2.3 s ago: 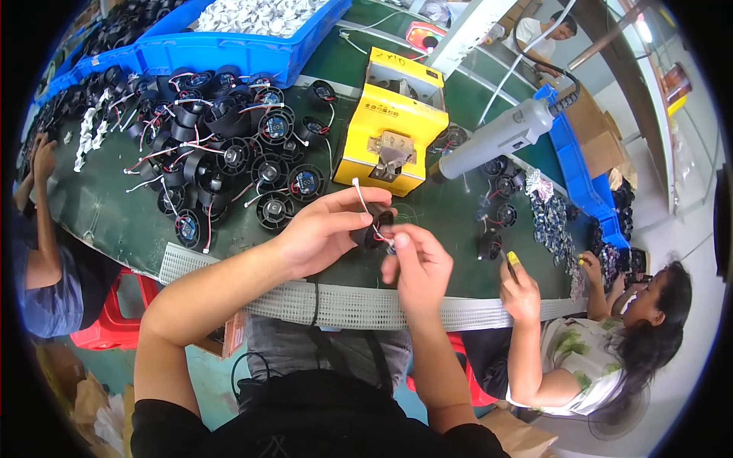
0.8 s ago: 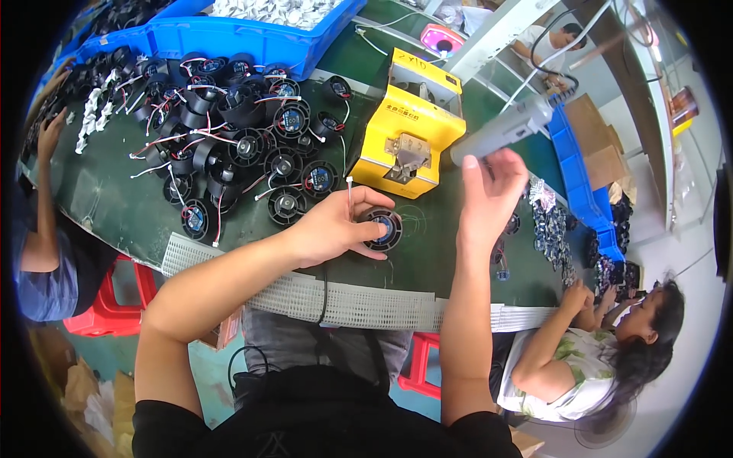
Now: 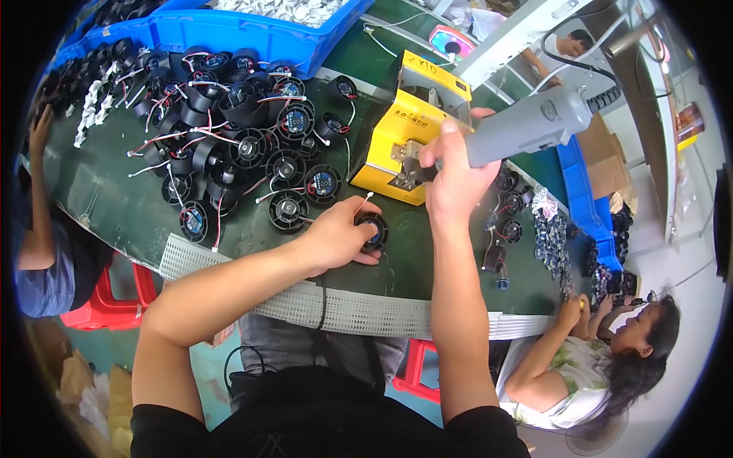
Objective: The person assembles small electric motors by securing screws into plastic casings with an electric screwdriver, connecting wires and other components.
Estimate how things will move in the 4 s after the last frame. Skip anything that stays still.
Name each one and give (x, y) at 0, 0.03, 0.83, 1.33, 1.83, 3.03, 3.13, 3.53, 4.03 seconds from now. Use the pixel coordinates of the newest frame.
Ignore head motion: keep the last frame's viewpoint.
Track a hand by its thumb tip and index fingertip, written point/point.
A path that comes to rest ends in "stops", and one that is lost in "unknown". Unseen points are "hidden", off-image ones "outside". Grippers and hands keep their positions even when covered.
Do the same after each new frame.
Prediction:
grey electric screwdriver: (510, 132) (511, 132) (485, 191) (516, 145) stops
black motor casing with wired board: (494, 259) (494, 259) (494, 259) (506, 252) (410, 272) (385, 237) (388, 235) (400, 245) (401, 249)
left hand: (377, 229)/(379, 216) (377, 227)/(379, 215) (378, 225)/(382, 215) (301, 156)/(326, 102) (404, 267)/(420, 249) (385, 205)/(403, 214) (388, 206)/(403, 208) (391, 223)/(411, 214) (403, 246)/(419, 217)
right hand: (447, 124)/(472, 107) (447, 129)/(474, 110) (413, 189)/(436, 166) (480, 244)/(514, 232) (409, 286)/(434, 255) (408, 258)/(425, 246) (416, 259)/(423, 249) (403, 245)/(414, 228) (393, 242)/(423, 227)

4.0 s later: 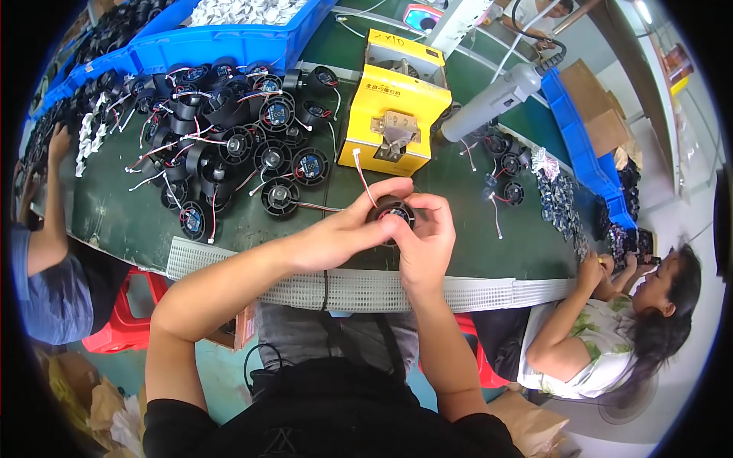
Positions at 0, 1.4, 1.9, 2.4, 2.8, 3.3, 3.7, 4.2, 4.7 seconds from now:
grey electric screwdriver: (490, 104) (492, 92) (490, 96) (486, 107) (473, 160) (470, 153) (470, 157) (474, 156) (553, 82)
black motor casing with wired board: (393, 220) (362, 207) stops
left hand: (393, 216)/(409, 187) (370, 204)/(376, 194) stops
right hand: (386, 215)/(415, 197) (443, 85)/(470, 69) (445, 87)/(468, 73) (435, 103)/(460, 88) (419, 154)/(451, 128) (413, 153)/(436, 130) (418, 153)/(443, 129) (426, 148)/(450, 124) (521, 54)/(545, 60)

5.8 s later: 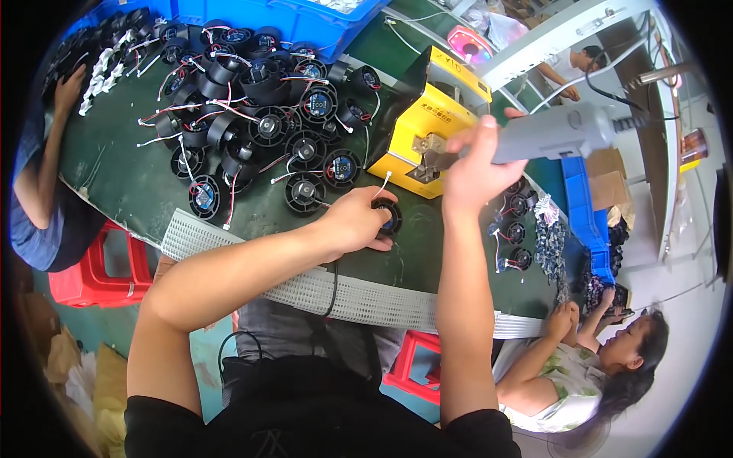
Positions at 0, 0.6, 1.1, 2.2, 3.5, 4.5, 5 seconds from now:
grey electric screwdriver: (533, 137) (521, 188) (502, 184) (523, 145) stops
black motor casing with wired board: (520, 259) (520, 259) (520, 259) (495, 272) (400, 208) (408, 201) (416, 215)
left hand: (388, 215)/(394, 205) (388, 210)/(394, 201) (386, 210)/(392, 201) (401, 252)/(414, 232) (389, 175)/(401, 185) (399, 190)/(417, 173) (405, 199)/(426, 174)
right hand: (487, 119)/(506, 110) (475, 169)/(489, 149) (451, 173)/(468, 153) (477, 284)/(505, 246) (408, 228)/(400, 237) (423, 218)/(432, 201) (404, 215)/(427, 197)

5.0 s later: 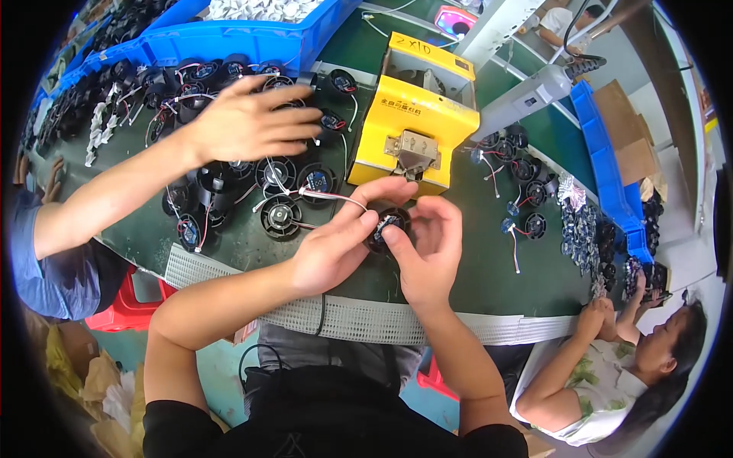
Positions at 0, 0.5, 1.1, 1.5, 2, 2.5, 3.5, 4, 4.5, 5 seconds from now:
grey electric screwdriver: (518, 104) (526, 134) (521, 103) (540, 119) (521, 154) (503, 178) (533, 158) stops
black motor casing with wired board: (389, 229) (379, 234) (371, 226) (376, 224) (376, 223) (374, 223) (307, 168) (230, 113) stops
black motor casing with wired board: hidden (530, 274) (530, 274) (530, 274) (530, 274) (530, 274) (530, 274) (455, 294) (387, 231) (378, 228)
left hand: (371, 214)/(403, 180) (383, 229)/(387, 208) (378, 220)/(384, 209) (378, 221)/(385, 211) (378, 219)/(386, 209) (377, 217)/(386, 209) (311, 179)/(320, 158) (410, 263)/(423, 254) (378, 208)/(402, 205) (371, 193)/(400, 204)
right hand: (387, 228)/(411, 204) (474, 145)/(515, 127) (445, 98)/(468, 84) (471, 98)/(493, 80) (451, 141)/(476, 116) (431, 169)/(453, 139) (431, 231)/(472, 186) (436, 290)/(466, 288) (421, 228)/(420, 203) (409, 252)/(418, 253)

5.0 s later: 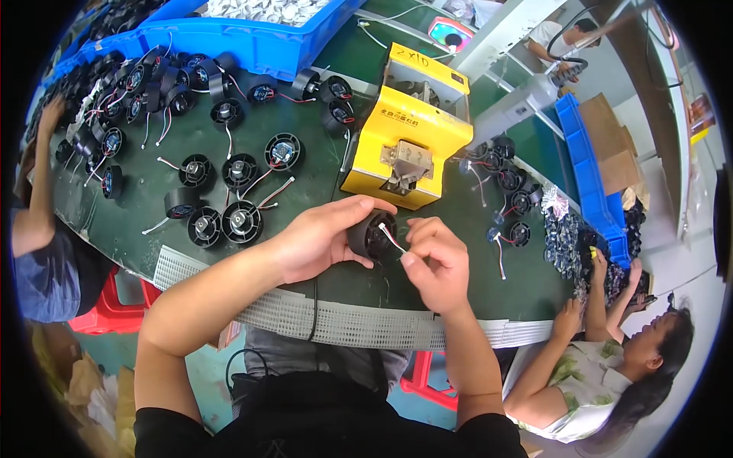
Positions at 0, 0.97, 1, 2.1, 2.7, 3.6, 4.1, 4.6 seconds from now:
grey electric screwdriver: (511, 110) (511, 110) (511, 110) (534, 138) (525, 143) (493, 201) (483, 195) (525, 212)
black motor casing with wired board: (372, 235) (389, 235) (387, 235) (368, 239) (366, 234) (364, 233) (364, 232) (350, 229)
left hand: (366, 200)/(392, 212) (376, 229)/(401, 203) (377, 232)/(402, 203) (374, 235)/(381, 222) (372, 229)/(377, 218) (372, 225)/(376, 216) (373, 223)/(377, 213) (365, 229)/(382, 214)
right hand: (401, 258)/(409, 260) (394, 247)/(398, 229) (394, 246)/(398, 228) (465, 118)/(510, 104) (455, 125)/(498, 109) (418, 191)/(461, 160) (409, 188)/(445, 159) (469, 192)/(501, 169)

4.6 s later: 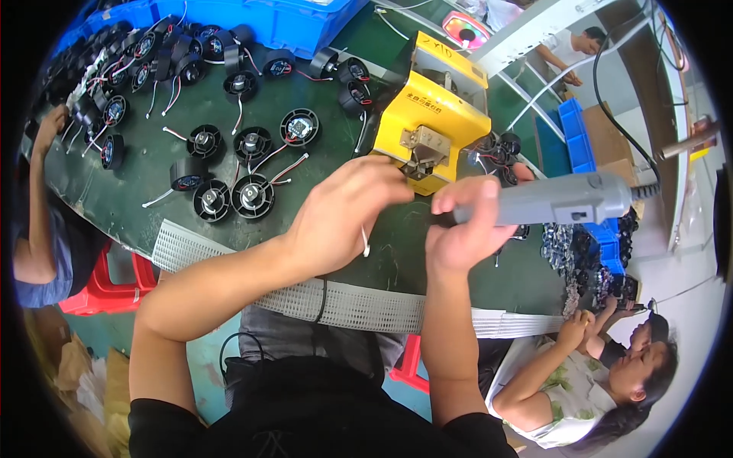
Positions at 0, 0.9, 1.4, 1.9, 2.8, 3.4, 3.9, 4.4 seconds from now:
grey electric screwdriver: (538, 203) (536, 118) (516, 174) (505, 178) (546, 137) stops
black motor casing with wired board: (372, 206) (371, 212) (371, 209) (371, 209) (296, 57) stops
black motor casing with wired board: (492, 241) (492, 241) (492, 241) (492, 241) (498, 254) (399, 233) (393, 236) (383, 208)
left hand: (380, 209)/(399, 195) (377, 212)/(382, 197) (378, 207)/(382, 197) (379, 206)/(385, 198) (271, 123)/(283, 71) (399, 260)/(422, 215) (395, 261)/(412, 218) (392, 200)/(399, 189)
right hand: (489, 178)/(517, 160) (470, 103)/(497, 95) (447, 162)/(481, 136) (430, 169)/(464, 140) (478, 246)/(494, 245) (436, 220)/(438, 206) (409, 228)/(403, 206) (411, 233)/(412, 228)

